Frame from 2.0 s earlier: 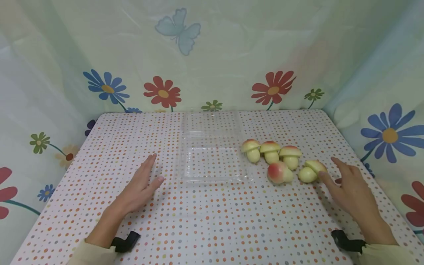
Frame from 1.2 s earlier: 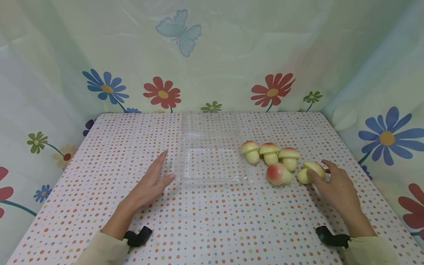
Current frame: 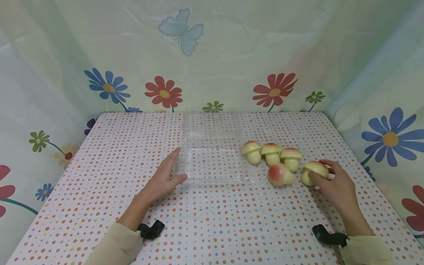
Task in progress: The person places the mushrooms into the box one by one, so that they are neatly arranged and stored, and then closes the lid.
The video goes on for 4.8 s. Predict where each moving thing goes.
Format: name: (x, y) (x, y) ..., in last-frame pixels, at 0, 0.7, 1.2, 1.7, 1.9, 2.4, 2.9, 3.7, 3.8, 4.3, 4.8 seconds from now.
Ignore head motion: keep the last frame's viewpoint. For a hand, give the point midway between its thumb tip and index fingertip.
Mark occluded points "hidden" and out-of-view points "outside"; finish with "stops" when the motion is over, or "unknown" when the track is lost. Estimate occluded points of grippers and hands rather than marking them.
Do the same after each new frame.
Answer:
toy mushroom with red-tinted cap: (314, 173) (320, 162) (306, 152) (287, 145) (280, 144) (265, 140) (246, 139) (227, 139) (223, 139) (211, 142) (200, 149)
right hand: (326, 166) (334, 157) (319, 147) (298, 140) (292, 139) (275, 136) (257, 136) (236, 135) (233, 136) (219, 139) (209, 147)

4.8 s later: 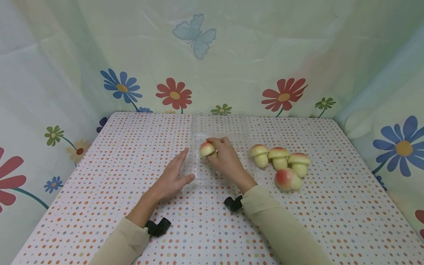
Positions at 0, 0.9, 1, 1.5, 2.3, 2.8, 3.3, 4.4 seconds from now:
toy mushroom with red-tinted cap: (208, 150) (200, 151) (199, 150) (200, 151) stops
right hand: (217, 148) (209, 149) (209, 149) (210, 148) (211, 147) (213, 147) (219, 146) (244, 142)

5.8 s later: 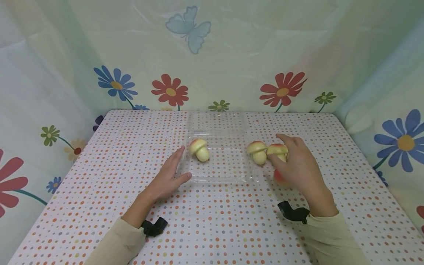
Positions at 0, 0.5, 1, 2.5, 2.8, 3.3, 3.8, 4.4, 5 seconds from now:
toy mushroom with red-tinted cap: (280, 178) (280, 178) (283, 176) (281, 176) (280, 174) (279, 167) (277, 162) (270, 156) (260, 151)
right hand: (283, 145) (290, 162) (287, 178) (287, 176) (286, 173) (285, 166) (283, 158) (278, 152) (269, 147)

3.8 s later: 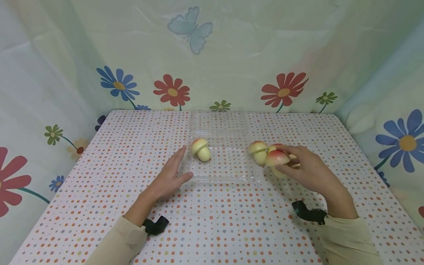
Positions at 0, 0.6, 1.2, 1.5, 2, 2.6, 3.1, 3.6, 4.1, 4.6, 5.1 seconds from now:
toy mushroom with red-tinted cap: (278, 161) (271, 156) (261, 150) (258, 148) (254, 145) (245, 143) (239, 144) (232, 144) (226, 145) (221, 147) (219, 148)
right hand: (284, 157) (279, 152) (270, 147) (266, 145) (261, 143) (252, 140) (247, 141) (239, 141) (233, 141) (228, 144) (225, 145)

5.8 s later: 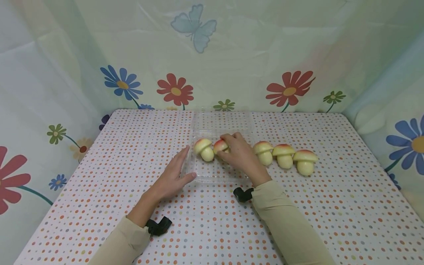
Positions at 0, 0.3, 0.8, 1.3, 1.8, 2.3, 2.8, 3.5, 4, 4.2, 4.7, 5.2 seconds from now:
right hand: (228, 144) (228, 144) (232, 144) (243, 139) (256, 134) (263, 136) (276, 136) (294, 138) (303, 140) (308, 142) (311, 152) (311, 153)

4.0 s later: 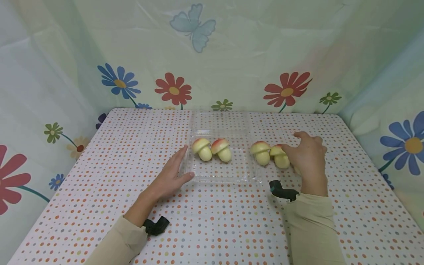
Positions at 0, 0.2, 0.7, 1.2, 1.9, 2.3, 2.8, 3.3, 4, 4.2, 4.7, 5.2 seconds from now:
toy mushroom with red-tinted cap: (302, 162) (302, 162) (299, 161) (299, 160) (301, 157) (302, 154) (299, 144) (297, 139) (286, 132) (281, 132) (268, 131) (250, 136)
right hand: (300, 141) (304, 143) (307, 152) (307, 153) (313, 148) (314, 145) (309, 136) (307, 131) (294, 126) (289, 126) (276, 126) (258, 131)

